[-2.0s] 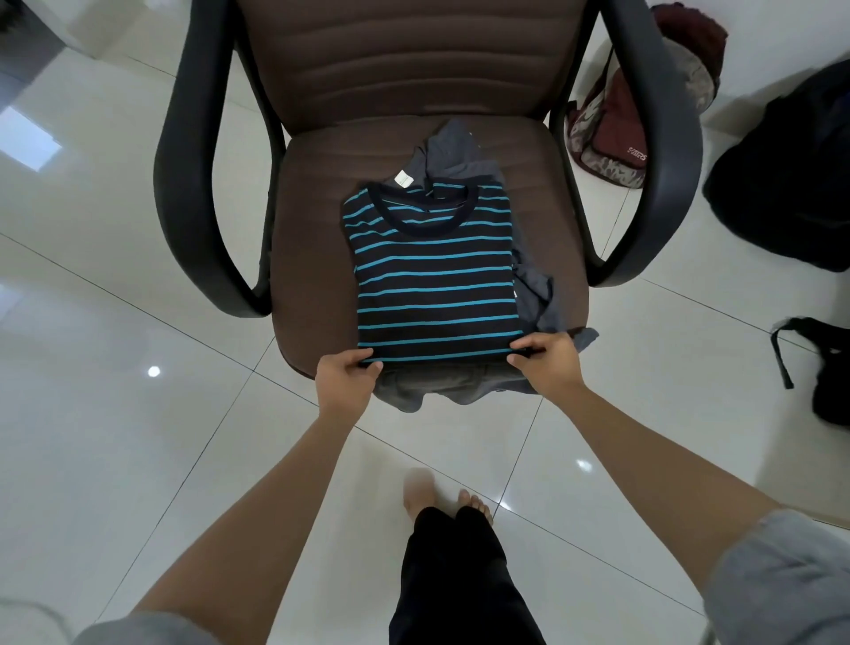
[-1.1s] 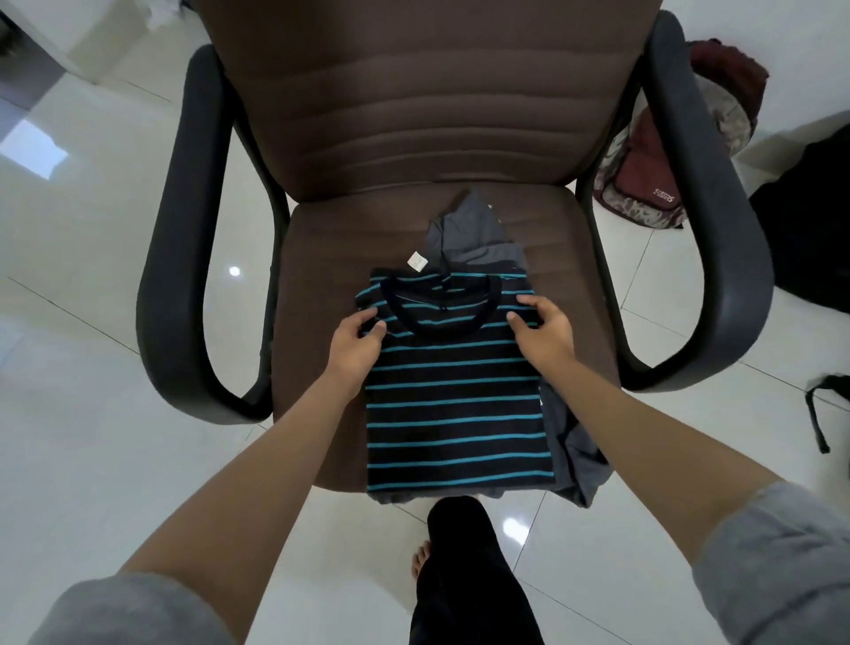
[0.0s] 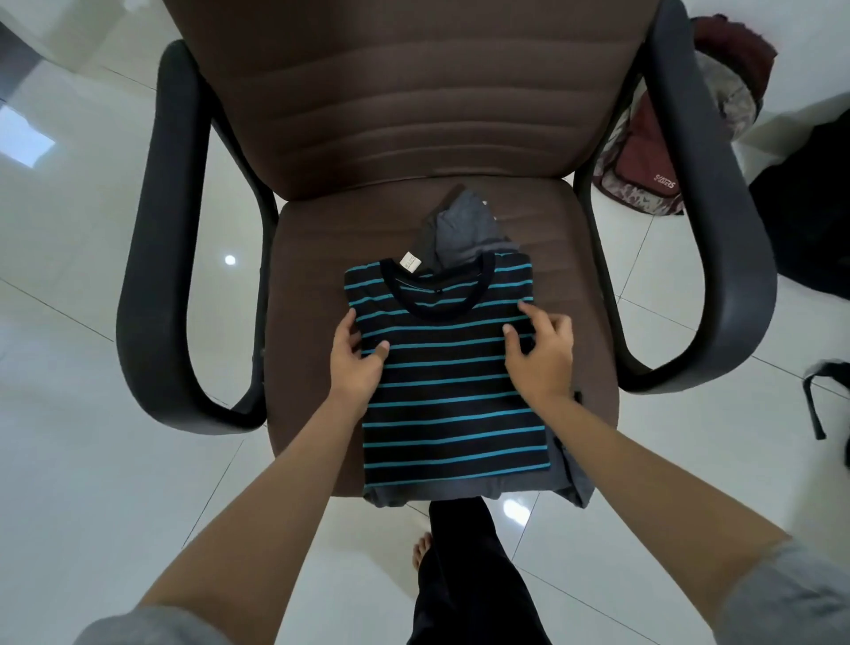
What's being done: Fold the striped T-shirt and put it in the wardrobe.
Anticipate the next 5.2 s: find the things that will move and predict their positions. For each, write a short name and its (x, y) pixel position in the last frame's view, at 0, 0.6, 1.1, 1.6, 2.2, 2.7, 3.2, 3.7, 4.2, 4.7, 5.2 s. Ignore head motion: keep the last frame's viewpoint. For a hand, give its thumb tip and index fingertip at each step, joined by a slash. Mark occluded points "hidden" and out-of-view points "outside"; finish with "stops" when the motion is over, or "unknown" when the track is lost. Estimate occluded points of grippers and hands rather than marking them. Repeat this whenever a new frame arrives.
black T-shirt with blue stripes: (446, 372) (446, 376) (444, 378) (451, 397) (452, 402) (452, 402) (454, 436) outside hidden hidden hidden
left hand: (386, 344)/(355, 312) (388, 401)/(372, 368) (395, 434)/(374, 385) (381, 459)/(370, 410) (386, 446)/(388, 418) (377, 423)/(382, 403) (369, 458)/(371, 399) outside/(371, 566) unknown
right hand: (509, 326)/(520, 304) (495, 386)/(517, 344) (486, 417)/(484, 356) (506, 422)/(513, 365) (506, 431)/(517, 377) (510, 428)/(520, 375) (522, 460)/(535, 398) outside/(650, 608) unknown

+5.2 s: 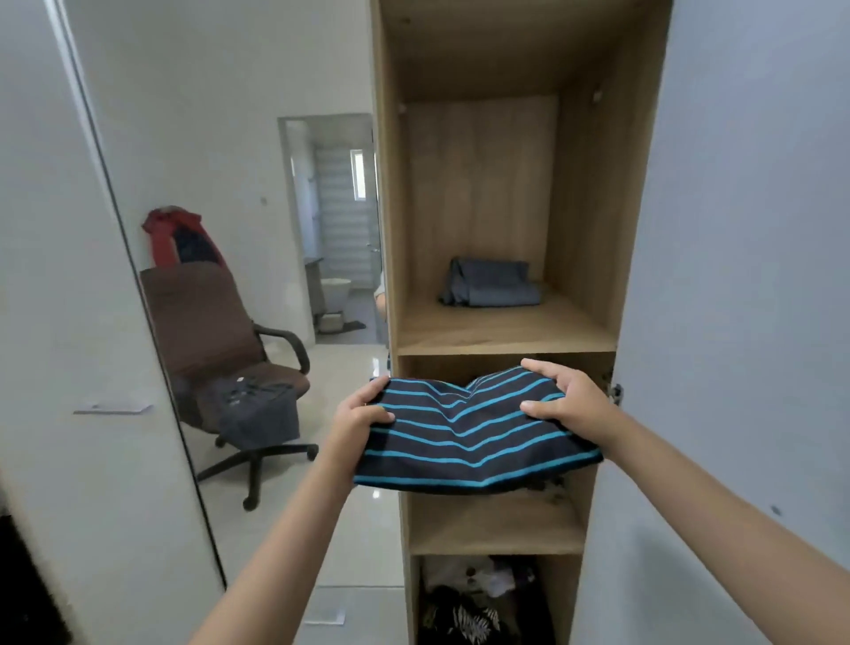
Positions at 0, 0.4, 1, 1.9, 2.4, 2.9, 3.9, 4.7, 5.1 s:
black T-shirt with blue stripes: (467, 428) (518, 270) (505, 272) (507, 316) (506, 327) (506, 308) (504, 314) stops
left hand: (394, 414)/(394, 377) (456, 259)/(455, 229) (463, 263)/(461, 239) (471, 311)/(453, 295) (466, 288)/(456, 290) (461, 276)/(461, 255) (473, 293)/(460, 281) (483, 320)/(467, 301) (493, 330)/(478, 312)
right hand: (519, 407)/(519, 365) (562, 252)/(565, 228) (537, 264)/(543, 244) (539, 315)/(553, 303) (532, 284)/(535, 285) (532, 276)/(534, 256) (535, 297)/(547, 286) (545, 316)/(548, 301) (535, 328)/(541, 313)

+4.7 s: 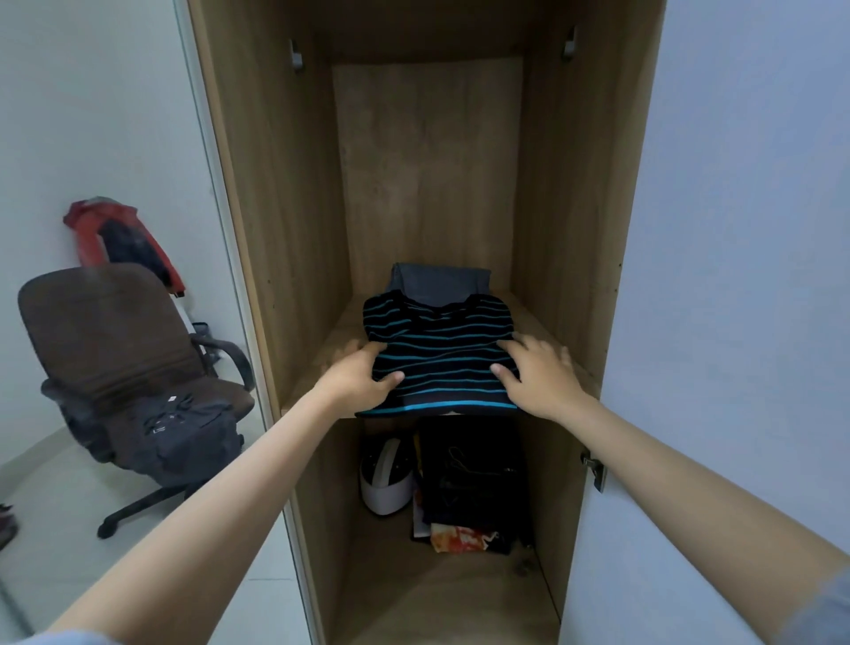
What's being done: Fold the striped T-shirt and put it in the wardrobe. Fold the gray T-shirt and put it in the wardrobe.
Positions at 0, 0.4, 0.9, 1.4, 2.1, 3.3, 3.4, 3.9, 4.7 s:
left hand: (403, 370)/(385, 338) (419, 382)/(404, 351) (433, 367)/(412, 335) (433, 352)/(410, 318) (399, 358)/(382, 342) unknown
right hand: (493, 361)/(498, 337) (479, 377)/(492, 351) (458, 356)/(470, 330) (456, 339)/(476, 317) (451, 361)/(468, 334) unknown

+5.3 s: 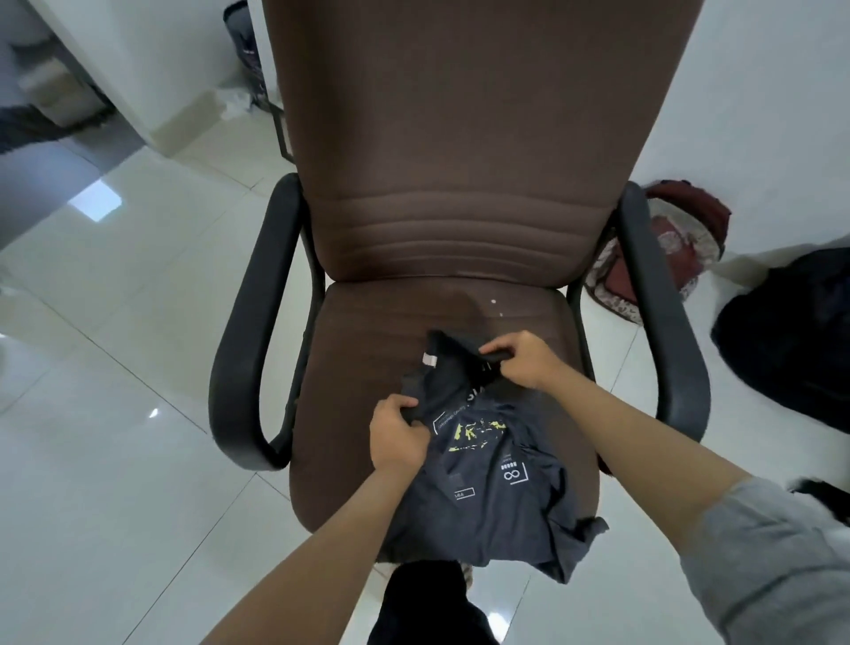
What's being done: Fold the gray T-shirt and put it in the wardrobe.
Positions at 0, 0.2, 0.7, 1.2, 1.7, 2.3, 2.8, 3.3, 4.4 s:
gray Indonesia print T-shirt: (478, 459) (477, 466) (463, 566) outside outside outside hidden hidden hidden
left hand: (412, 425)/(414, 405) (410, 433)/(404, 413) (295, 494)/(317, 476) unknown
right hand: (507, 369)/(480, 353) (511, 381)/(505, 360) (599, 505)/(575, 491) unknown

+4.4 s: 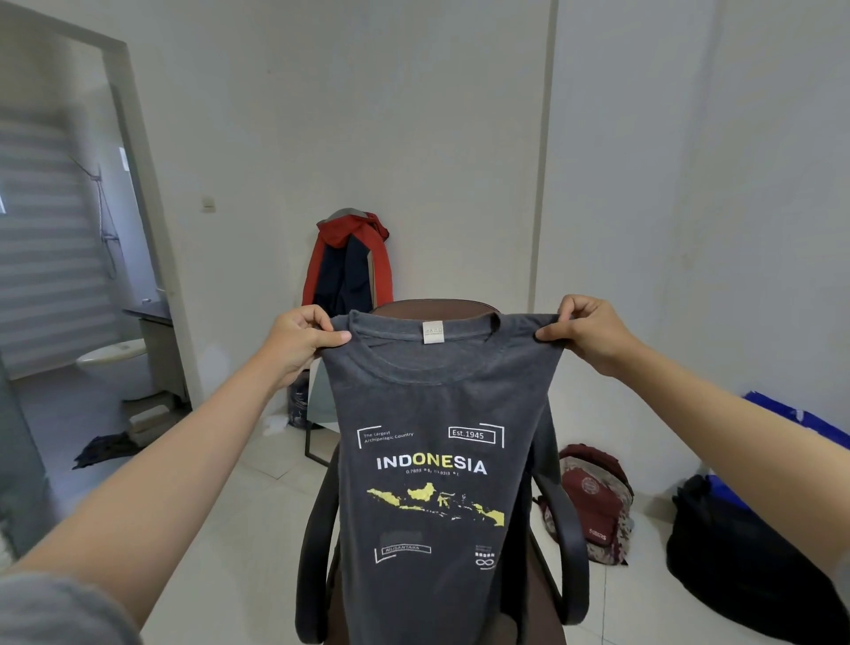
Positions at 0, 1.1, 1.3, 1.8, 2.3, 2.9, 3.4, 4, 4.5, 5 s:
gray Indonesia print T-shirt: (436, 495) (430, 505) (425, 501) (429, 490) (430, 524) (431, 528) (442, 521) (447, 533) (446, 530) (446, 503)
left hand: (347, 339)/(327, 332) (353, 332)/(331, 327) (349, 330)/(328, 324) (351, 331)/(342, 321) (344, 374)/(351, 362) (342, 376)/(351, 367) (351, 377)/(358, 367) (360, 382)/(369, 372) (359, 387)/(368, 378) (356, 369)/(362, 359)
right hand: (538, 340)/(565, 328) (523, 337)/(555, 326) (522, 346)/(547, 331) (523, 338)/(530, 323) (539, 372)/(535, 364) (547, 371)/(534, 379) (566, 367)/(552, 382) (574, 381)/(566, 396) (559, 379)/(547, 383) (528, 355)/(542, 350)

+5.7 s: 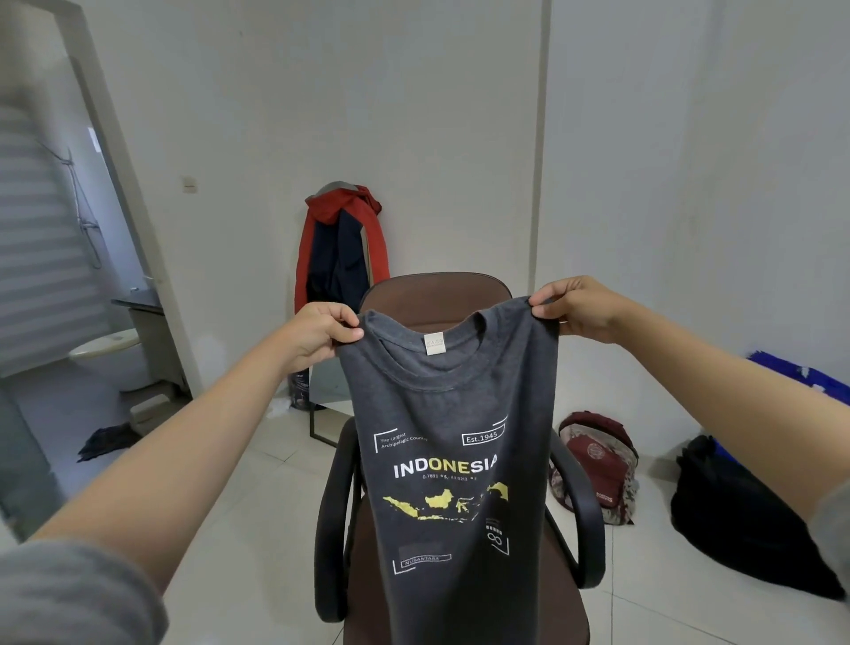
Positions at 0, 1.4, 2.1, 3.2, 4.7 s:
gray Indonesia print T-shirt: (452, 492) (446, 397) (441, 553) (446, 562) (441, 554)
left hand: (357, 340)/(354, 328) (393, 364)/(391, 353) (373, 525)/(370, 517) (409, 491)/(410, 481) (383, 610)/(381, 604)
right hand: (534, 316)/(530, 306) (504, 357)/(501, 351) (514, 516)/(506, 513) (492, 497)/(491, 494) (501, 605)/(505, 600)

